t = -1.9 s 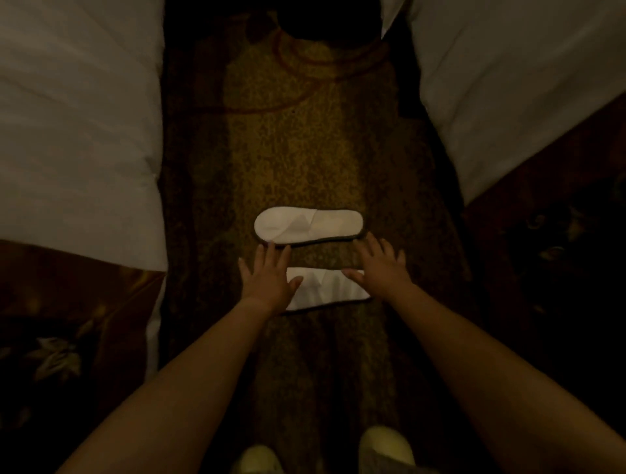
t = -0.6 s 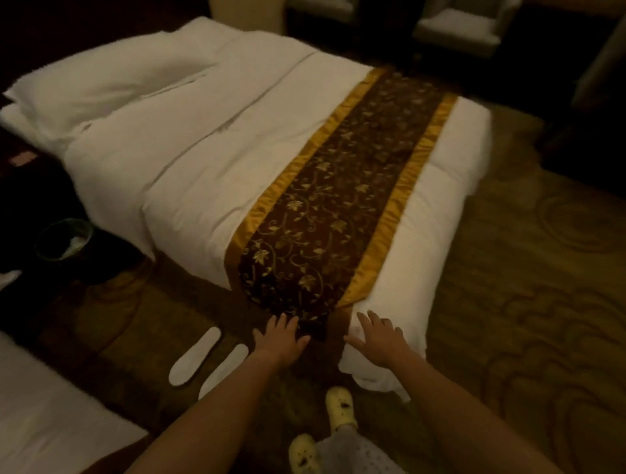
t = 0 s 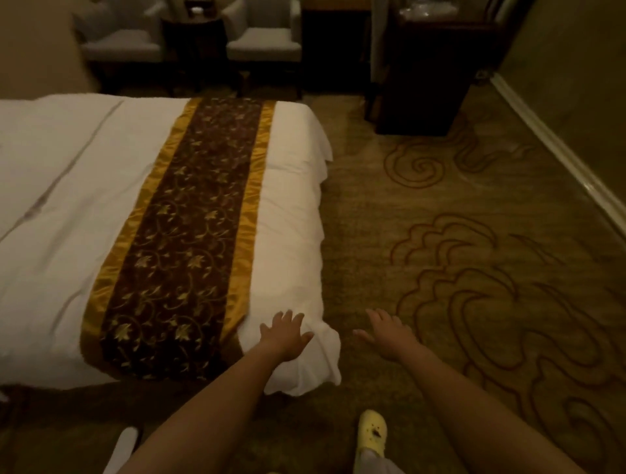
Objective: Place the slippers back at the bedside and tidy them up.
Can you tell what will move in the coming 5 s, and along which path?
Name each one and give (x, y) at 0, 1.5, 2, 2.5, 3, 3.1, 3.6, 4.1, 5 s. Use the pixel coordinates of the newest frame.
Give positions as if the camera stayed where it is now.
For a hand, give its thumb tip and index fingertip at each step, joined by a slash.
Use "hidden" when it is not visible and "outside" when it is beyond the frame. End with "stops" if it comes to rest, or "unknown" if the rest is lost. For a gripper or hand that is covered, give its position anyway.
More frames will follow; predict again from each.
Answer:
left hand: (311, 330)/(300, 312) (409, 156)/(399, 156) (404, 115)/(394, 117) (383, 86)/(374, 90) (364, 68)/(355, 72) (361, 61)/(352, 66) (334, 48)/(327, 55) (297, 42)/(290, 49) (234, 43)/(232, 54)
right hand: (354, 329)/(368, 309) (432, 158)/(439, 159) (422, 112)/(425, 115) (397, 80)/(401, 84) (379, 61)/(380, 65) (375, 56)/(375, 60) (342, 46)/(340, 51) (307, 35)/(306, 40) (228, 33)/(222, 39)

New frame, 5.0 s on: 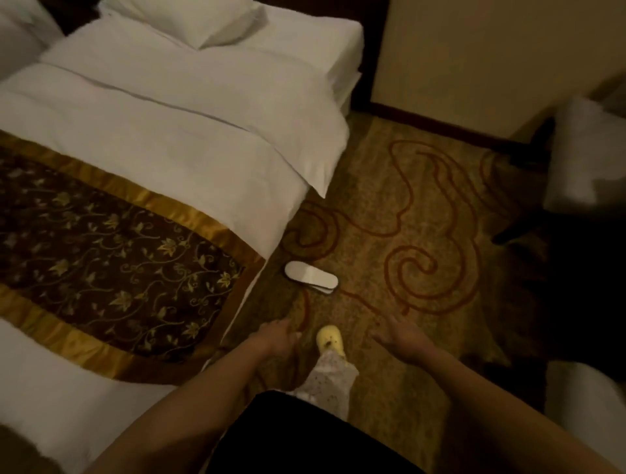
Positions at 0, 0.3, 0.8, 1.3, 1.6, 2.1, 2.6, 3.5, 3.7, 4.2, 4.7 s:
white slipper with dark trim: (314, 284) (314, 284) (314, 284) (314, 284) (314, 284) (314, 284) (310, 283) (299, 286) (297, 282) (306, 287) (293, 292)
left hand: (300, 331)/(287, 318) (323, 274)/(309, 271) (318, 240)/(299, 246) (315, 256)/(301, 267) (312, 277)/(304, 282) (308, 278)/(296, 282) (300, 282)/(298, 283) (288, 286)/(289, 285) (284, 285)/(285, 284) (291, 293)/(289, 291) (291, 303)/(288, 303)
right hand: (369, 330)/(382, 312) (368, 265)/(375, 254) (352, 206)/(349, 198) (328, 232)/(325, 226) (314, 260)/(313, 254) (310, 277)/(312, 265) (307, 273)/(306, 262) (298, 296)/(289, 287) (295, 280)/(291, 281) (302, 280)/(297, 279) (294, 293)/(291, 283)

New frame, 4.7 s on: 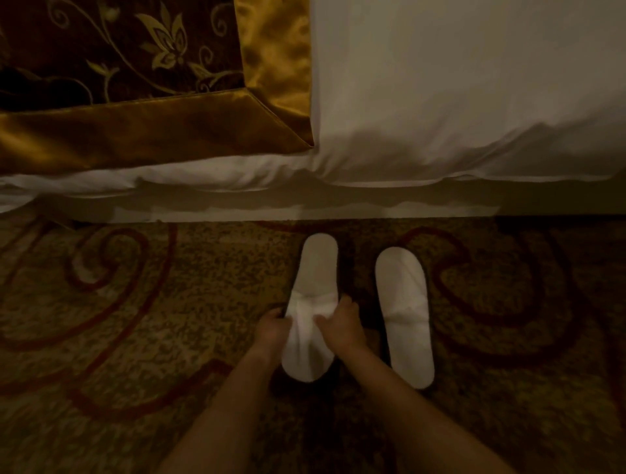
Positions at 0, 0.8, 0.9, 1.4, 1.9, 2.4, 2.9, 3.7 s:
white slipper with dark trim: (405, 317) (408, 314) (406, 315) (403, 315) (415, 305) (404, 309) stops
left hand: (292, 319)/(293, 312) (305, 310)/(291, 297) (319, 302)/(306, 281) (370, 289)/(359, 257) (361, 281)/(348, 263) (390, 349)/(367, 319) (382, 332)/(365, 308) (351, 334)/(321, 298)
right hand: (315, 311)/(337, 296) (371, 296)/(415, 270) (380, 311)/(431, 287) (382, 347)/(399, 288) (418, 321)/(442, 286) (424, 321)/(435, 308) (399, 310)/(433, 308) (373, 335)/(415, 302)

